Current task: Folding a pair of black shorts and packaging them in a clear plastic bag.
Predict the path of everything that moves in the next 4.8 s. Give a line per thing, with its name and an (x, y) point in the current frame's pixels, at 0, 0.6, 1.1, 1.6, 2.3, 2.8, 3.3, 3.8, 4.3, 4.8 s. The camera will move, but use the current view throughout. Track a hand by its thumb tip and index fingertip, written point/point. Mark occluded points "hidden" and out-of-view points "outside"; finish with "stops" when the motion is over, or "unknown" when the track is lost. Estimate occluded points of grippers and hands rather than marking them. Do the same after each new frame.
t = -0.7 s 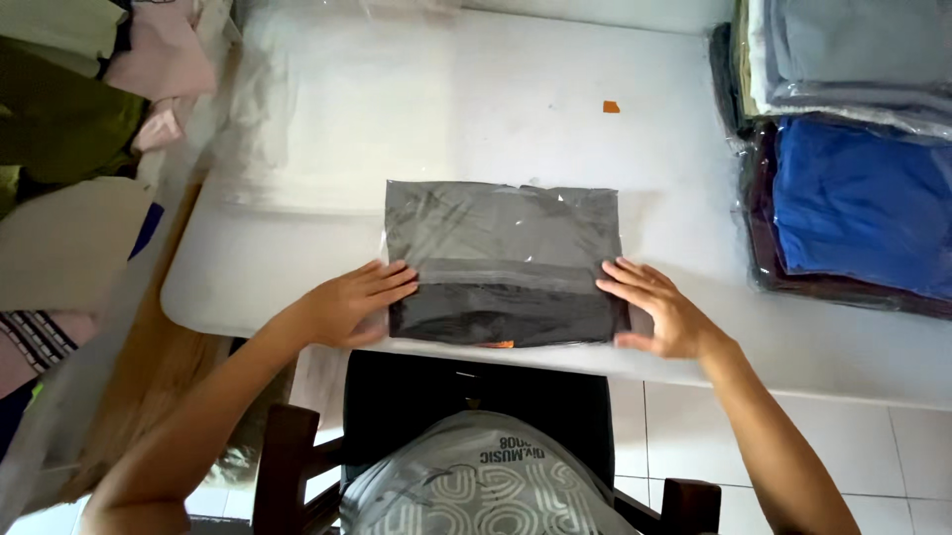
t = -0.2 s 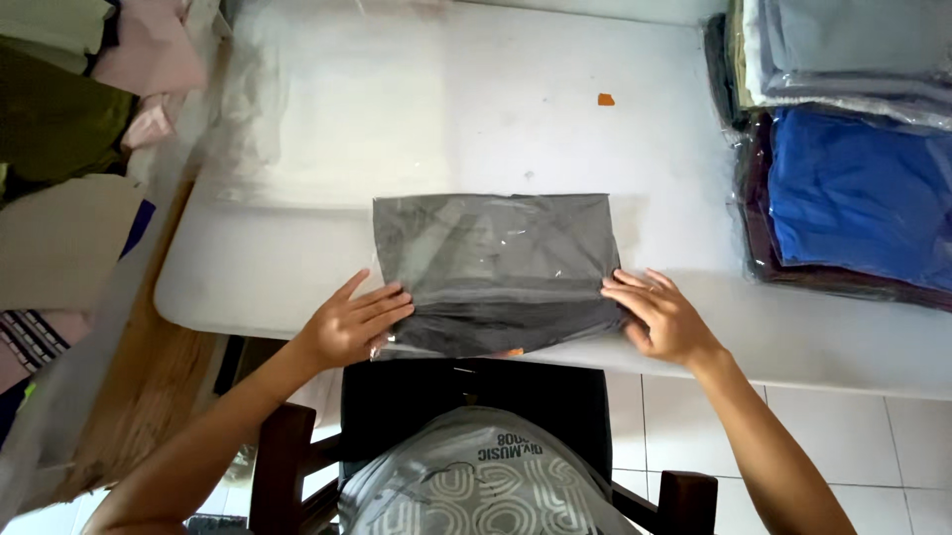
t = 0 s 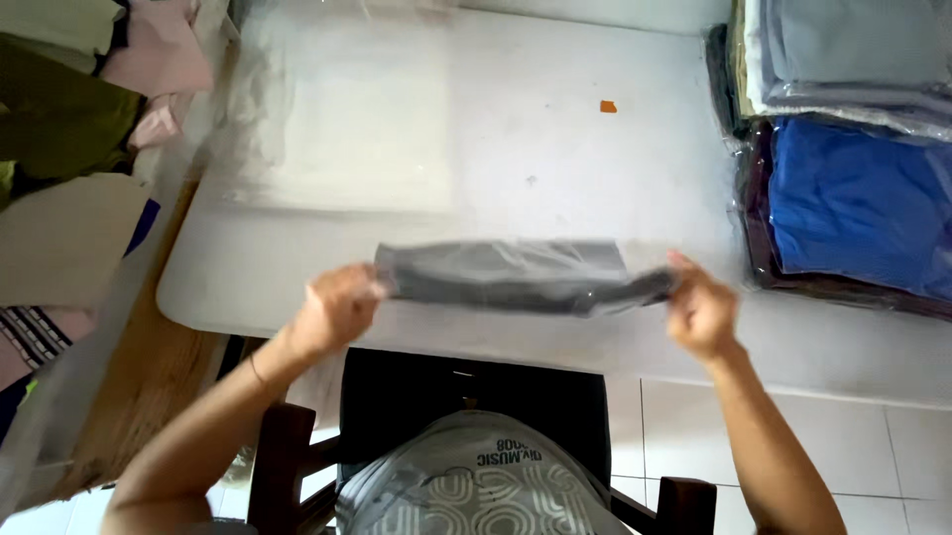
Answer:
black shorts in clear plastic bag: (509, 281) (516, 250) stops
left hand: (386, 287)/(388, 299) (407, 184)/(382, 160) (492, 244)/(481, 198) (492, 243)/(481, 197) (492, 243)/(480, 196) (494, 265)/(470, 201) (493, 268)/(469, 203) (494, 268)/(470, 202) (419, 239)/(379, 245) (424, 227)/(396, 224)
right hand: (677, 287)/(666, 260) (619, 213)/(645, 192) (556, 215)/(582, 186) (562, 200)/(595, 180) (596, 185)/(600, 172) (525, 227)/(552, 190) (522, 232)/(550, 191) (522, 229)/(551, 189) (598, 229)/(634, 226) (597, 230)/(622, 221)

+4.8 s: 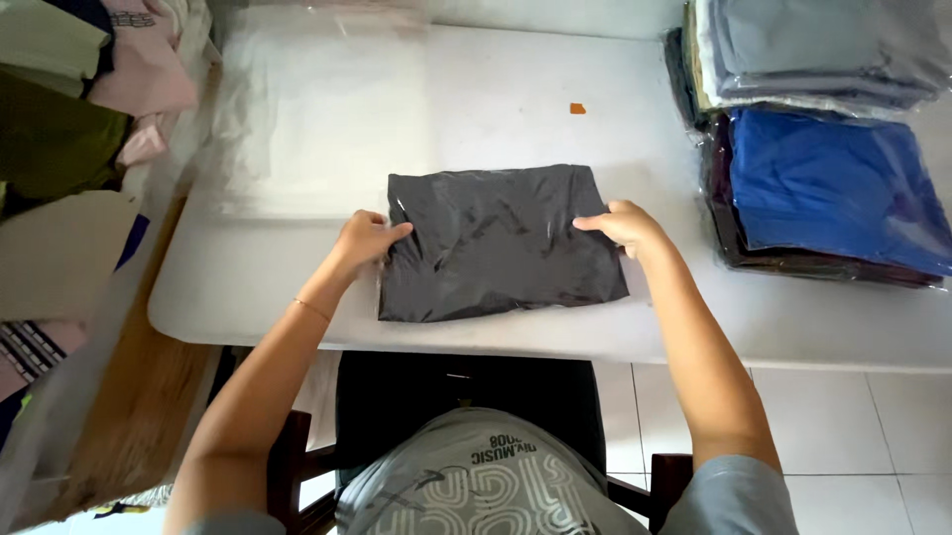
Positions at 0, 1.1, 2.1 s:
black shorts in clear plastic bag: (498, 242) (835, 166) (787, 171)
left hand: (410, 229)/(383, 229) (678, 158)/(691, 132) (699, 166)/(707, 145)
right hand: (576, 222)/(599, 214) outside (880, 166)/(884, 164)

